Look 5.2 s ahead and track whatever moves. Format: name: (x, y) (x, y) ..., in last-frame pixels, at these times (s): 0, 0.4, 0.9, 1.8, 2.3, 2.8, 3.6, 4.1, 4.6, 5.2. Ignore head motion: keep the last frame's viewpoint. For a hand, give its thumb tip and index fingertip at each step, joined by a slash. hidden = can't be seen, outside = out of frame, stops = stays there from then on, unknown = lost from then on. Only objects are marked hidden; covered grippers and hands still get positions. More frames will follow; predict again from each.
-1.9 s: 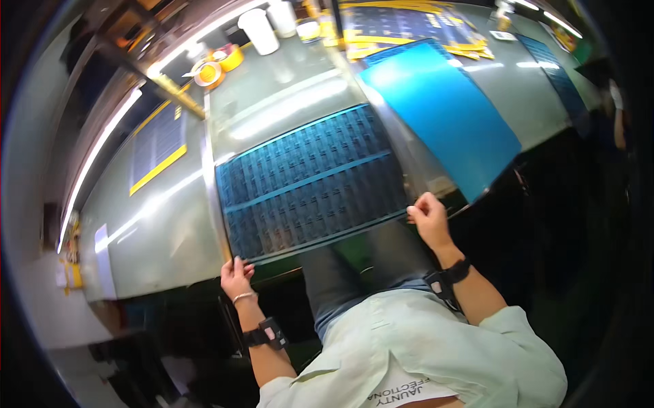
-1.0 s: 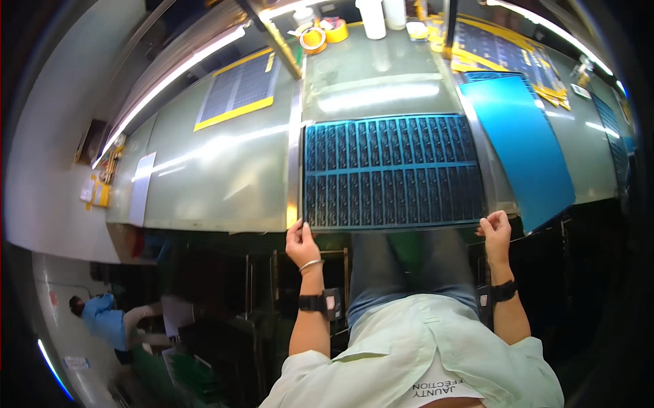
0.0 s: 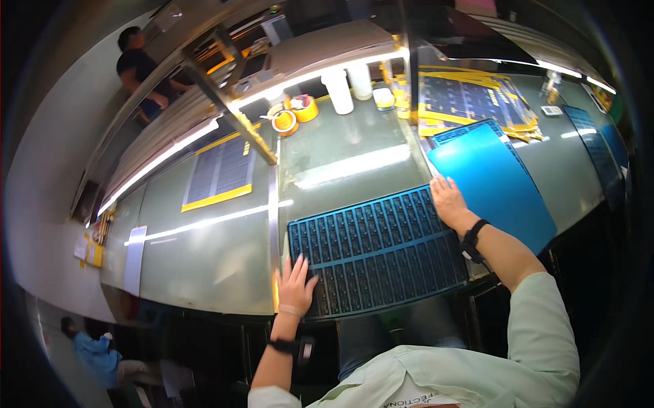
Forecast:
blue coated board: (376, 255) (376, 255) (376, 255) (383, 259) (375, 251) (341, 272) stops
blue coated board: (496, 186) (496, 186) (496, 186) (496, 186) (496, 186) (516, 212) (491, 228) (415, 219) outside outside
black circuit-pattern film: hidden hidden hidden hidden hidden hidden (496, 232) (466, 218) (424, 217) (382, 172)
left hand: (314, 279)/(305, 262) (307, 233)/(295, 218) (337, 246)/(312, 226) (331, 211)/(310, 178) (380, 278)/(364, 234) (391, 262)/(375, 225) (445, 250)/(477, 250) (401, 271)/(400, 266) outside outside
right hand: (437, 198)/(434, 182) (439, 199)/(434, 183) (473, 303)/(464, 288) (448, 263)/(437, 263) (522, 258)/(517, 270) (548, 252)/(549, 243) (475, 308)/(475, 304) (552, 232)/(546, 237) (502, 173)/(485, 172) (475, 179)/(470, 170)

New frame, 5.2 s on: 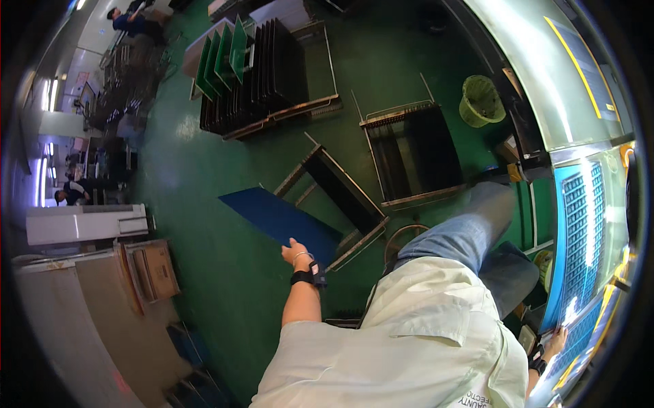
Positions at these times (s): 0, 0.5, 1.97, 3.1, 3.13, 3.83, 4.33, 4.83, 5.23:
blue coated board: (281, 219) (307, 218) (315, 192) (313, 194) (312, 195) (319, 187) (314, 190) stops
black circuit-pattern film: (582, 240) (597, 243) (594, 239) (595, 239) (595, 239) (600, 246) (595, 241) stops
left hand: (291, 237)/(283, 244) (320, 235)/(316, 241) (341, 217)/(335, 217) (340, 225)/(337, 226) stops

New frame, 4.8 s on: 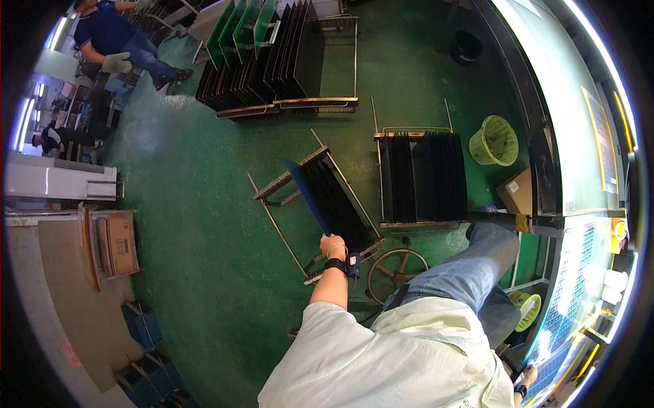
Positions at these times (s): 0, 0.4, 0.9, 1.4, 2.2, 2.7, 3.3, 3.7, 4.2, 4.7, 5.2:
black circuit-pattern film: (568, 291) (568, 290) (568, 288) (571, 292) (565, 283) (548, 306) (543, 289) (552, 292) (571, 301) (550, 290) (553, 287)
left hand: (332, 235)/(325, 236) (331, 235)/(324, 235) (332, 238)/(325, 238) (335, 235)/(329, 235) (340, 222)/(317, 235) (427, 217)/(424, 220) (540, 233)/(533, 235) (543, 244)/(530, 250) (578, 238)/(575, 238) (550, 230)/(547, 229) (552, 229)/(551, 226)
right hand: (534, 364)/(530, 367) (534, 364)/(531, 367) (533, 362)/(530, 365) (533, 366)/(530, 370) (534, 359)/(531, 361) (526, 365)/(529, 362) (510, 365)/(515, 363) (532, 367)/(534, 365) (554, 373)/(556, 367) (516, 366)/(514, 369) (516, 365)/(512, 369)

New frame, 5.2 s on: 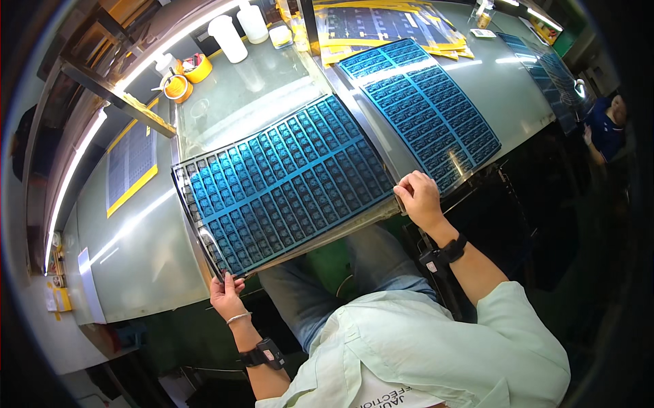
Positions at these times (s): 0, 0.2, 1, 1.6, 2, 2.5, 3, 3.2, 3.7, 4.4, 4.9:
blue coated board: (289, 184) (289, 184) (289, 184) (289, 184) (289, 184) (289, 184) (289, 184) (289, 184) (298, 212) hidden outside
black circuit-pattern film: (284, 181) (284, 180) (286, 180) (288, 185) (293, 183) (300, 201) (300, 201) (300, 201) (298, 208) hidden hidden
left hand: (226, 274)/(225, 271) (225, 273)/(223, 270) (235, 272)/(226, 272) (238, 274)/(237, 260) (226, 200)/(207, 189) (219, 190)/(196, 187) (232, 234)/(203, 231) (239, 290)/(219, 291) (257, 273)/(263, 266) (337, 235)/(341, 218) (282, 290)/(289, 288)
right hand: (398, 189)/(405, 191) (397, 188)/(405, 190) (402, 185)/(409, 186) (341, 118)/(337, 100) (341, 118)/(337, 99) (361, 157)/(358, 126) (424, 249)/(414, 227) (414, 215)/(404, 201) (393, 251)/(382, 241) outside (415, 44)/(402, 45)

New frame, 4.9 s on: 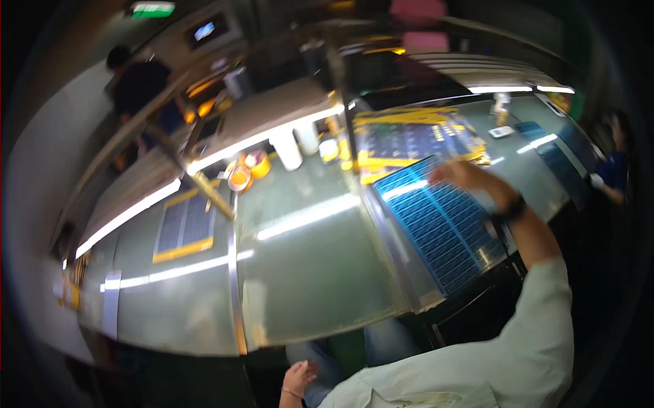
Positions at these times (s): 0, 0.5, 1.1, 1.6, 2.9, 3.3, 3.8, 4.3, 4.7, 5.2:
blue coated board: hidden hidden hidden hidden (418, 262) (375, 267) (350, 263) (287, 294) (319, 305) (316, 296)
left hand: (303, 362)/(309, 362) outside outside (273, 375)/(272, 373) (331, 340)/(337, 326) (306, 348)/(304, 334) (283, 351)/(282, 337) (290, 373)/(292, 336) (292, 347)/(298, 344) (299, 337)/(307, 339)
right hand: (437, 177)/(428, 176) (449, 293)/(441, 264) (501, 307)/(500, 308) (480, 306)/(478, 312) (437, 309)/(438, 322) (390, 324)/(393, 337) (363, 328)/(363, 336) (312, 331)/(294, 318) (397, 319)/(402, 300) (440, 308)/(441, 296)

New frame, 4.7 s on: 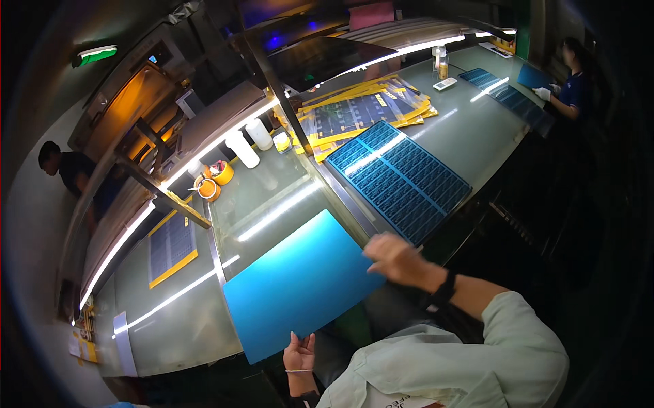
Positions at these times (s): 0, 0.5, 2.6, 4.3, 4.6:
black circuit-pattern film: (401, 178) (401, 178) (377, 197) (306, 269) (301, 276)
left hand: (289, 333)/(294, 328) (294, 322)/(303, 322) (359, 224)/(364, 218) (249, 341)/(248, 340) (258, 347)/(253, 346)
right hand: (373, 275)/(372, 256) (417, 256)/(414, 244) (479, 187)/(475, 173) (393, 271)/(398, 271) (392, 271)/(397, 270)

